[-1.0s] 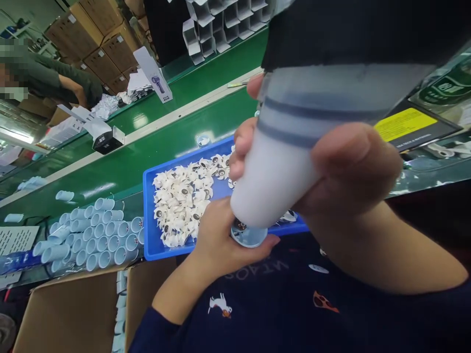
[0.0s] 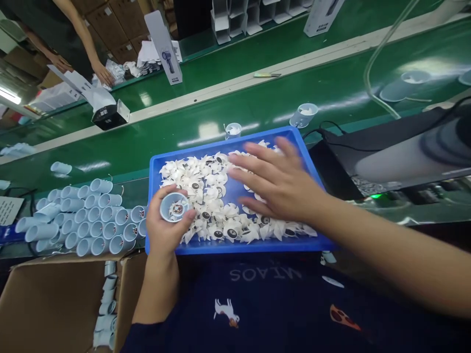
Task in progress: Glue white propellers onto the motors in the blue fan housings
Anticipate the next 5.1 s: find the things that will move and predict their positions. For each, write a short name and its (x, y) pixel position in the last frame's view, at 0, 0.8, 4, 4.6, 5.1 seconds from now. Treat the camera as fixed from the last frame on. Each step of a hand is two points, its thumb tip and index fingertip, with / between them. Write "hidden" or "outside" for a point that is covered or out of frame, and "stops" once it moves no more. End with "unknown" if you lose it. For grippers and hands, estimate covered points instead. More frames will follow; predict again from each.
white glue dispenser with green cap: (419, 152) hidden (401, 126) (392, 143) (405, 152)
light blue fan housing: (174, 207) (187, 211) hidden hidden (303, 118)
light blue fan housing: hidden hidden (261, 238) (279, 252) (251, 244)
left hand: (194, 209)/(174, 189) (201, 219)/(181, 196) (287, 251)/(267, 222) (328, 270)/(279, 242) (275, 277)/(263, 220)

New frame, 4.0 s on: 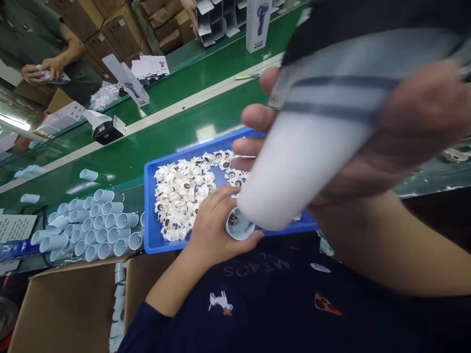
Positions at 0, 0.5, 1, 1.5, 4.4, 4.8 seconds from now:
white glue dispenser with green cap: (331, 113) (330, 127) (346, 133) (363, 139) (367, 104) (328, 124)
light blue fan housing: (240, 224) (250, 233) (232, 230) (172, 219) hidden hidden
light blue fan housing: hidden hidden hidden hidden (240, 219) (253, 231)
left hand: (262, 233)/(243, 209) (288, 241)/(252, 224) (253, 256)/(242, 208) (191, 228)/(180, 208) (255, 231)/(248, 195) (271, 229)/(253, 223)

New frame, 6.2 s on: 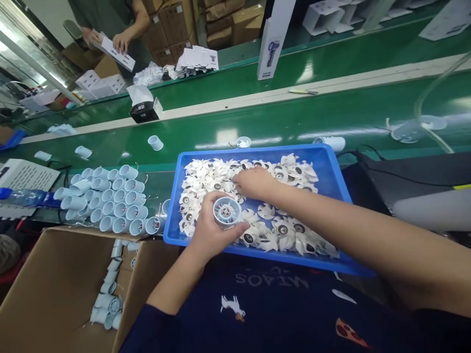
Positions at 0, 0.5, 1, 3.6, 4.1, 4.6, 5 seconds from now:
white glue dispenser with green cap: (438, 209) (438, 209) (438, 209) outside (466, 110) outside outside
light blue fan housing: (227, 211) (227, 200) (238, 214) hidden hidden (331, 135) (331, 135)
light blue fan housing: hidden hidden hidden (238, 207) (295, 250) (276, 239) (201, 209)
left hand: (247, 224)/(227, 198) (235, 213)/(220, 188) (245, 223)/(242, 195) (248, 226)/(237, 187) (319, 262)/(297, 241) (282, 258)/(281, 210) (216, 216)/(205, 194)
right hand: (236, 188)/(239, 184) (250, 188)/(246, 186) (274, 202)/(262, 204) unknown

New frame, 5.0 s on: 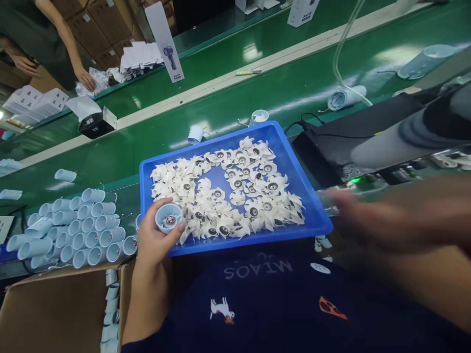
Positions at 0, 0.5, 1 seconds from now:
light blue fan housing: (169, 219) (182, 223) (215, 221)
white propeller: hidden (228, 195) (235, 209)
left hand: (184, 221)/(171, 202) (199, 227)/(186, 206) (221, 230)/(213, 201)

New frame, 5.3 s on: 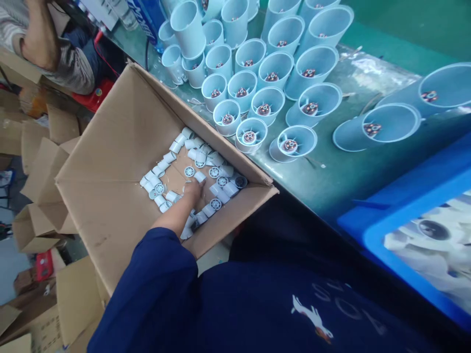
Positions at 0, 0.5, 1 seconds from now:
light blue fan housing: (199, 178) (187, 172) (178, 172)

